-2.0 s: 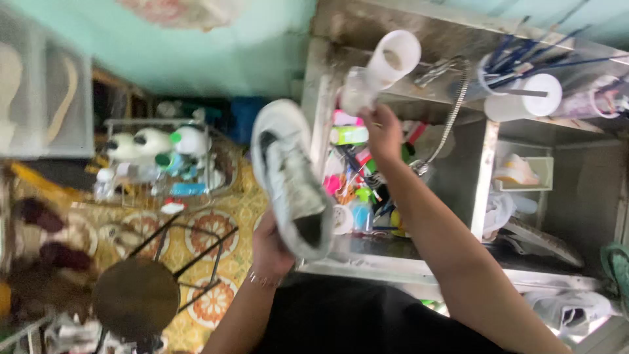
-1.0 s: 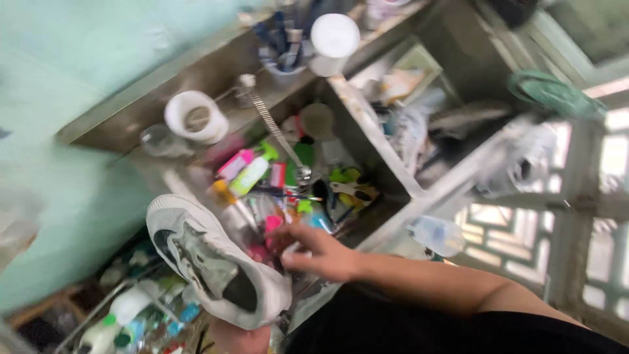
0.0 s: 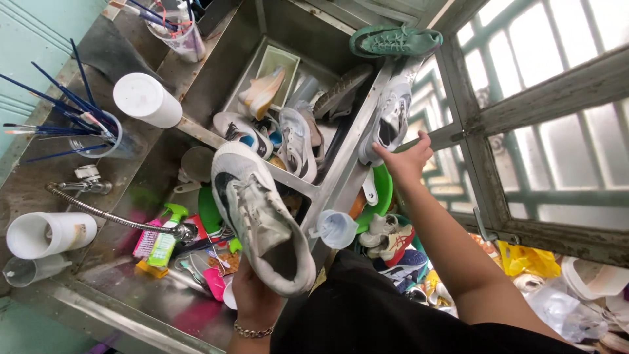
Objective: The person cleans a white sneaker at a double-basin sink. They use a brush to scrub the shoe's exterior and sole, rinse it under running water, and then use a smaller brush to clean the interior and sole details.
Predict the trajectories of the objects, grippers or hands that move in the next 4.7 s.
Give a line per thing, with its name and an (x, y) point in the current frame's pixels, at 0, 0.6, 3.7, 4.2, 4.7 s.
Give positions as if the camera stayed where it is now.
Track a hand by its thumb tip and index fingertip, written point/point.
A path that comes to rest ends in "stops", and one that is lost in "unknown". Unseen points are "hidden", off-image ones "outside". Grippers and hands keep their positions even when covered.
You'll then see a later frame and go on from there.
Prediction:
white sneaker with black swoosh: (259, 216) (239, 235) (298, 58) stops
white and beige sneaker with tan trim: (261, 93) (261, 93) (254, 96) (235, 100) (234, 126)
translucent bluish measuring cup: (335, 229) (335, 229) hidden hidden (273, 308)
white and grey chunky sneaker: (388, 118) (398, 97) stops
left hand: (249, 246)/(273, 229) (240, 263)/(255, 245) unknown
right hand: (373, 146)/(417, 134) (376, 123)/(420, 109) (264, 109)/(245, 81) (266, 123)/(236, 111) (291, 135)/(284, 117)

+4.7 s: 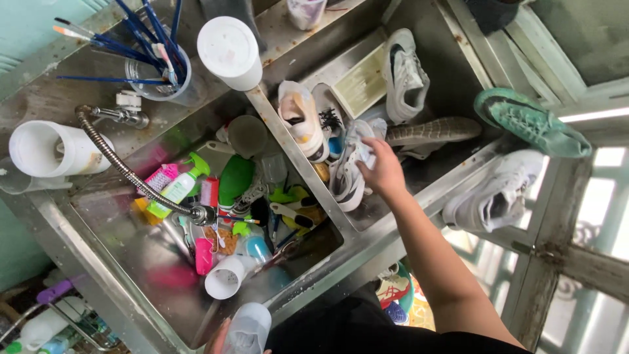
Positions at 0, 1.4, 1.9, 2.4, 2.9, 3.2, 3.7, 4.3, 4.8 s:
white and beige sneaker with tan trim: (301, 118) (301, 118) (301, 118) (301, 118) (301, 118) (300, 126) (319, 116) (226, 314) (230, 349)
translucent bluish measuring cup: (247, 329) outside (280, 302) (247, 351) outside outside outside outside outside
left hand: (271, 348)/(227, 319) outside outside outside outside outside outside (230, 347)/(215, 322) outside
right hand: (357, 164)/(360, 141) outside/(257, 337) (285, 326)/(283, 274) outside/(261, 309) (258, 326)/(253, 287) (310, 154)/(298, 128) (325, 147)/(330, 127) outside (278, 227)/(272, 204)

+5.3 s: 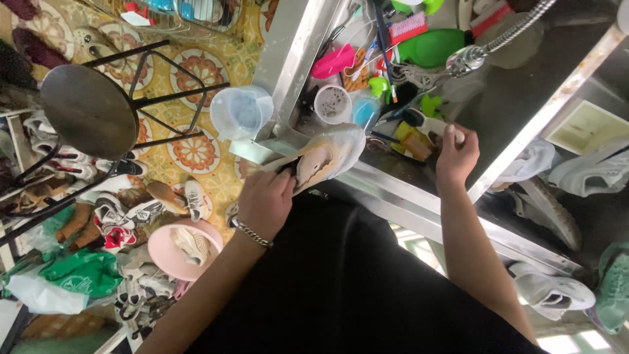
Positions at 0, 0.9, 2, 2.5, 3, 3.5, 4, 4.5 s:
white and beige sneaker with tan trim: (319, 159) (361, 155) (371, 227) (398, 245) (410, 224) (421, 171) (388, 116) (414, 88)
orange-handled brush with white head: (454, 136) (427, 161) (398, 223) (436, 231) (462, 234) (468, 164) (479, 106) (487, 59)
left hand: (296, 179)/(289, 175) (308, 112)/(349, 112) (333, 179)/(389, 182) (373, 211)/(412, 205) (378, 194)/(410, 184) (385, 129)/(417, 133) (351, 78)/(390, 94) (392, 37)/(412, 51)
right hand: (451, 126)/(453, 130) (425, 174)/(434, 159) (394, 229)/(400, 232) (432, 233)/(435, 239) (449, 233)/(464, 231) (464, 177)/(479, 170) outside (484, 67)/(497, 58)

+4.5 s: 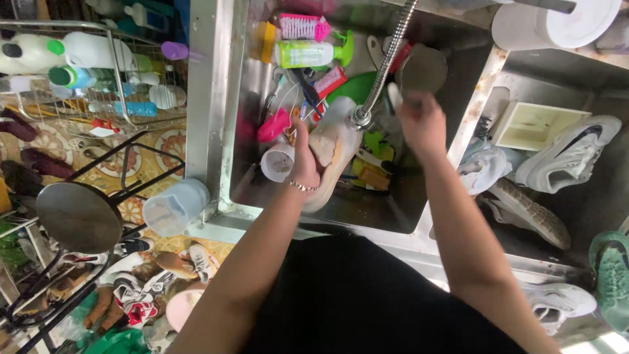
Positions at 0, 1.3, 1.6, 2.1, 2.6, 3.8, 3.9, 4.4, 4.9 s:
white and beige sneaker with tan trim: (332, 148) (310, 181) (313, 180) (311, 175) (314, 171) (318, 172) stops
orange-handled brush with white head: (400, 100) (353, 177) (351, 178) (346, 177) (340, 179) (339, 179) (343, 179) (342, 176) (334, 190)
left hand: (295, 115)/(327, 113) (277, 162)/(309, 163) (278, 156)/(310, 152) (269, 149)/(297, 144) (274, 150)/(305, 145) (279, 145)/(310, 159) (276, 144)/(305, 151) (276, 142)/(307, 137) (281, 147)/(305, 153)
right hand: (399, 109)/(409, 97) (351, 182)/(354, 177) (346, 181)/(354, 178) (342, 180)/(353, 179) (333, 183)/(345, 179) (332, 183)/(339, 183) (337, 181)/(344, 181) (334, 178)/(342, 180) (322, 195)/(332, 193)

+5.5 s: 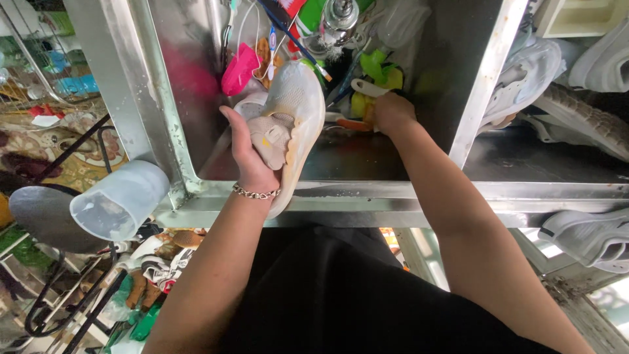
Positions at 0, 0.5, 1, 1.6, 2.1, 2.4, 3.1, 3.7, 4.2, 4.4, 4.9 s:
white and beige sneaker with tan trim: (290, 123) (296, 120) (296, 118) (300, 117) (302, 118) (319, 62) (334, 80) (310, 156) (312, 148) (314, 145) (317, 147)
yellow-orange block scrub brush: hidden (368, 94) (330, 114) (342, 92) (368, 85) (396, 105) (401, 115) (395, 113) (377, 110) (370, 111) (365, 109)
left hand: (226, 105)/(255, 84) (232, 99)/(271, 86) (239, 98)/(268, 83) (249, 93)/(288, 74) (238, 83)/(270, 76) (238, 18)/(313, 6) (263, 36)/(313, 28) (255, 132)/(297, 120) (266, 133)/(299, 118) (278, 133)/(306, 116) (285, 130)/(305, 112)
right hand: (383, 116)/(386, 114) (355, 113)/(371, 96) (330, 127)/(331, 97) (336, 107)/(338, 76) (366, 91)/(374, 69) (393, 106)/(405, 81) (396, 124)/(414, 97) (386, 123)/(404, 95) (369, 122)/(384, 93) (365, 124)/(377, 95) (353, 127)/(373, 94)

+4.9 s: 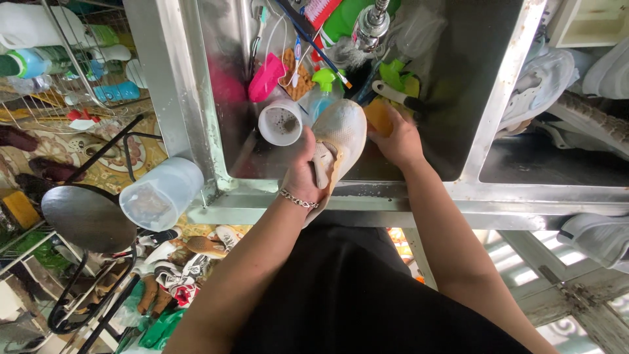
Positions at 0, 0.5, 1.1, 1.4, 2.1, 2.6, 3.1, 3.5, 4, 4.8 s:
white and beige sneaker with tan trim: (335, 149) (337, 145) (284, 192) (278, 196) (253, 221) (256, 216) (256, 216) (256, 216) (256, 216) (266, 209)
translucent bluish measuring cup: (161, 194) (161, 194) (161, 194) (161, 194) (161, 194) (161, 194) (177, 192) (177, 185) (169, 196) (142, 228)
long dark blue paintbrush: (318, 51) (318, 51) (318, 51) (318, 51) (309, 38) (364, 98) (414, 111) (378, 154) (197, 214) (332, 235)
left hand: (308, 132)/(325, 117) (313, 143)/(335, 140) (279, 186)/(272, 238) (262, 214)/(255, 203) (228, 264)/(211, 254) (171, 254)/(127, 258) (197, 223)/(159, 208) (200, 229)/(160, 217) (191, 207)/(180, 198) (231, 233)/(224, 209)
right hand: (368, 132)/(387, 102) (358, 140)/(355, 122) (364, 69)/(365, 52) (370, 29)/(359, 23) (322, 67)/(323, 44) (357, 83)/(347, 84) (439, 96)/(421, 90) (386, 145)/(395, 136) (178, 215)/(171, 222) (333, 207)/(335, 218)

